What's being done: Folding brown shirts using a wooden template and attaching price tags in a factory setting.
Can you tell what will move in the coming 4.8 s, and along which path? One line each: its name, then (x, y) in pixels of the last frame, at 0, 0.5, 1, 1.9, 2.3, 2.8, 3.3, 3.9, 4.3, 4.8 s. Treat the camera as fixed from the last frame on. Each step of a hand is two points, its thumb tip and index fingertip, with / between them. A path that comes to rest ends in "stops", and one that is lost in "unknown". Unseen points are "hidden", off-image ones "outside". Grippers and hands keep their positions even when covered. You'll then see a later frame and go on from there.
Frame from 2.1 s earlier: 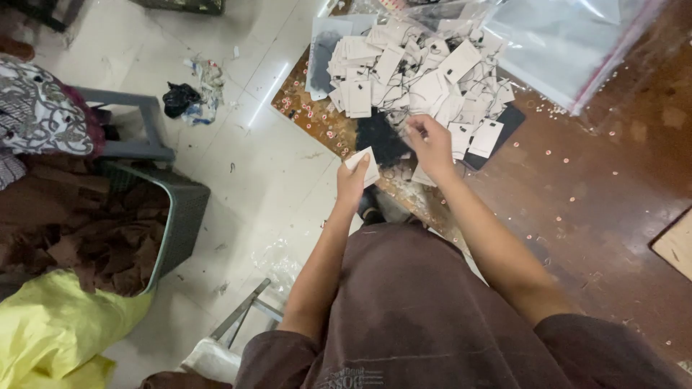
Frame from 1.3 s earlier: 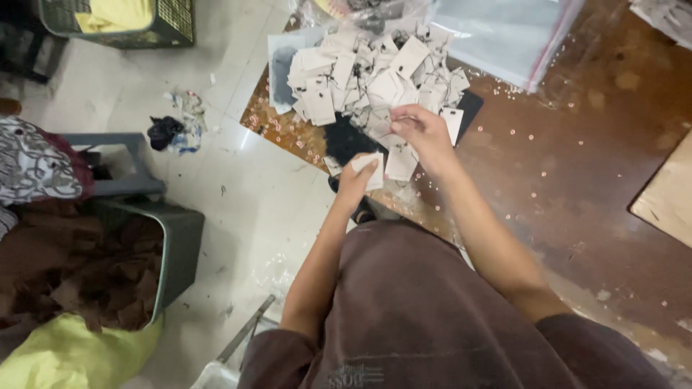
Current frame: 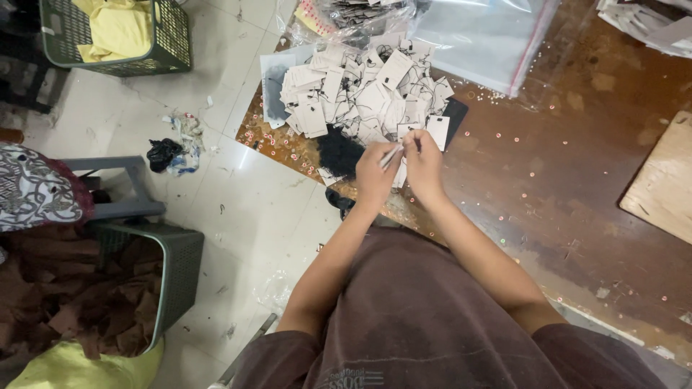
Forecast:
small stack of white price tags: (389, 156) (404, 161) (332, 142) (377, 173) (371, 157) (383, 146) (376, 145) (372, 155) (370, 161) (386, 182)
white price tag with black string: hidden hidden hidden hidden hidden (386, 143) (389, 141) (378, 93) stops
left hand: (403, 151)/(399, 146) (407, 163)/(411, 165) (336, 144)/(334, 135) (390, 169)/(386, 165) (388, 157)/(383, 152) (391, 145)/(387, 135) (395, 154)/(400, 155) (399, 118)/(394, 98) (376, 160)/(373, 150) (396, 186)/(396, 179)
right hand: (410, 138)/(405, 143) (426, 137)/(428, 140) (411, 128)/(409, 121) (372, 141)/(371, 144) (447, 106)/(444, 105) (401, 140)/(397, 145) (407, 146)/(404, 154) (406, 165)/(405, 155) (406, 163)/(404, 157) (436, 151)/(438, 153)

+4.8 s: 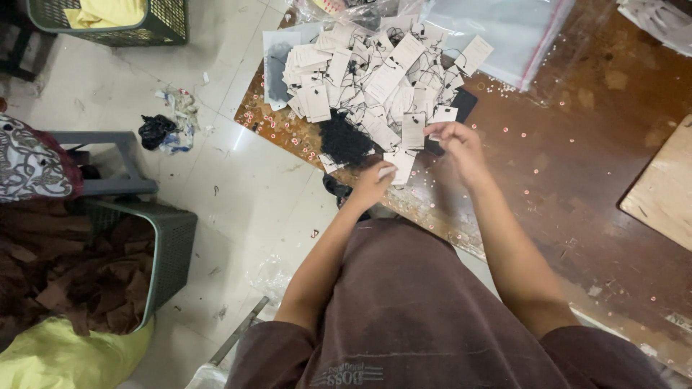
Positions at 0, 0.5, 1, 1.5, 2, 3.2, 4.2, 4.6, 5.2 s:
small stack of white price tags: (387, 171) (397, 155) (376, 147) (376, 152) (383, 143) hidden (339, 169) (369, 154) (378, 142)
white price tag with black string: hidden hidden hidden (377, 152) (386, 139) (456, 86) (425, 81) stops
white price tag with black string: hidden hidden hidden hidden hidden hidden hidden (371, 153) (380, 139)
left hand: (397, 175)/(397, 169) (409, 157)/(411, 155) (389, 144)/(393, 137) (378, 143)/(385, 137) (388, 144)/(386, 139) (368, 159)/(378, 166) (343, 162)/(343, 159) (380, 142)/(380, 142) (392, 141)/(384, 130)
right hand: (441, 141)/(443, 144) (418, 159)/(420, 156) (417, 164)/(412, 152) (443, 137)/(453, 149) (400, 144)/(404, 130) (463, 62)/(458, 82) (370, 116)/(369, 122) (415, 115)/(414, 118) (403, 140)/(400, 139)

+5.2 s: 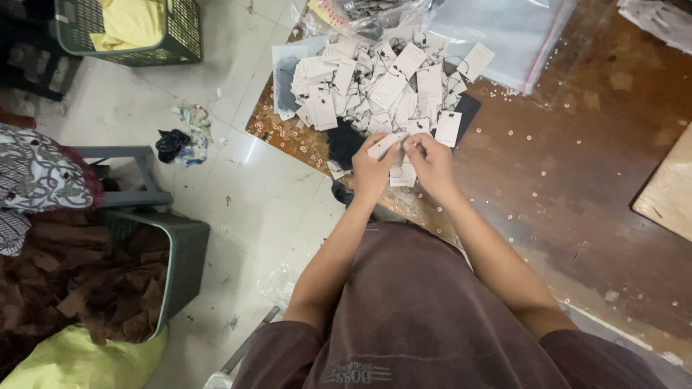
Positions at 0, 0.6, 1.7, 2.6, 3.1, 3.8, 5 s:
small stack of white price tags: (383, 147) (400, 146) (367, 164) (378, 172) (365, 169) (358, 156) (381, 140)
white price tag with black string: (385, 145) (408, 142) (419, 96) stops
left hand: (396, 146)/(388, 135) (405, 154)/(411, 153) (370, 165)/(370, 154) (383, 177)/(383, 166) (369, 170)/(368, 163) (371, 155)/(372, 147) (388, 144)/(377, 125)
right hand: (408, 144)/(404, 144) (418, 144)/(417, 149) (395, 176)/(395, 175) (435, 149)/(436, 148) (389, 194)/(385, 183) (396, 138)/(395, 131) (431, 131)/(434, 126)

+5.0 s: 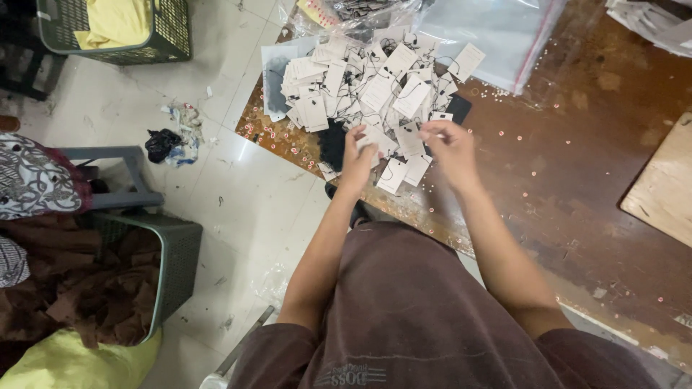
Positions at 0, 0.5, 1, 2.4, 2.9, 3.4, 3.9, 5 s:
small stack of white price tags: (370, 142) (395, 141) (387, 151) hidden hidden hidden hidden hidden
left hand: (377, 146)/(366, 126) (395, 144)/(394, 135) (392, 149)/(390, 139) (360, 185)/(360, 170) outside outside outside outside
right hand: (420, 133)/(423, 128) (407, 140)/(404, 141) (413, 144)/(406, 145) (388, 188)/(387, 177) (314, 364)/(301, 354) outside outside outside

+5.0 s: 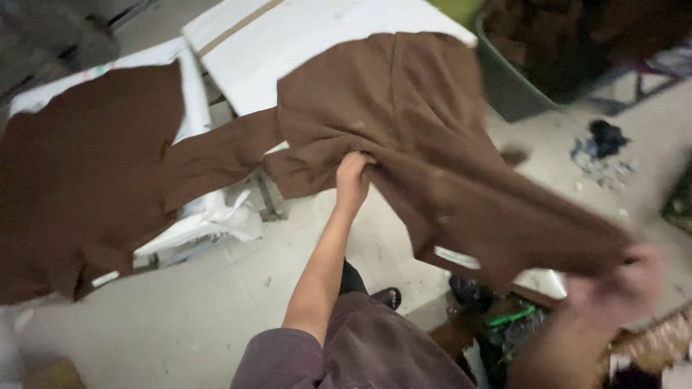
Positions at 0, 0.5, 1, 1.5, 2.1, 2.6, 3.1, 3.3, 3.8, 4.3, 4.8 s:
brown button-up shirt: (416, 151) (642, 286) (513, 301) outside outside outside outside outside outside outside outside
left hand: (365, 162)/(372, 157) (516, 168)/(584, 170) (429, 231)/(430, 231) (443, 356)/(460, 351) outside outside outside outside outside outside outside
right hand: (594, 276)/(611, 253) outside (436, 359)/(441, 364) outside outside outside outside outside outside outside outside

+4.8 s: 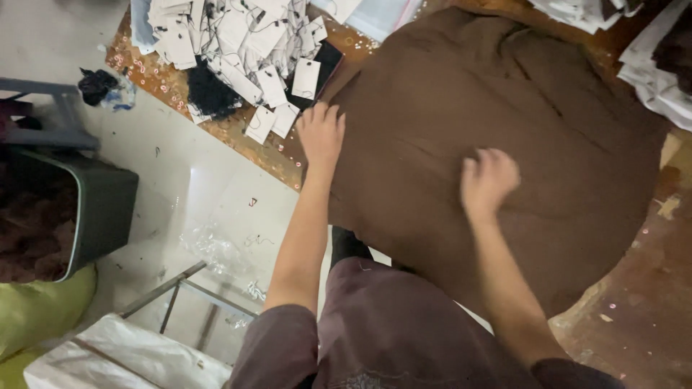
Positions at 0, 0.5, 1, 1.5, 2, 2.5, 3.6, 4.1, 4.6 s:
brown button-up shirt: (492, 151) (462, 155) (454, 153) (476, 168) (490, 157) (506, 171) (494, 179) (483, 185) (483, 185)
wooden folding template: (604, 164) (604, 164) (604, 164) (604, 164) (604, 164) (604, 164) outside (456, 169) (377, 132)
left hand: (342, 120)/(335, 112) (320, 99)/(318, 100) (216, 125)/(223, 126) (323, 144)/(332, 133) (377, 158)/(375, 138) (508, 158)/(515, 133) (512, 163)/(520, 144) (324, 180)/(331, 167) (303, 144)/(301, 127)
right hand: (473, 163)/(483, 155) (394, 137)/(399, 130) (376, 137)/(384, 127) (386, 184)/(390, 182) (527, 240)/(548, 225) (619, 247)/(648, 242) outside (511, 216)/(507, 213) (396, 210)/(410, 194)

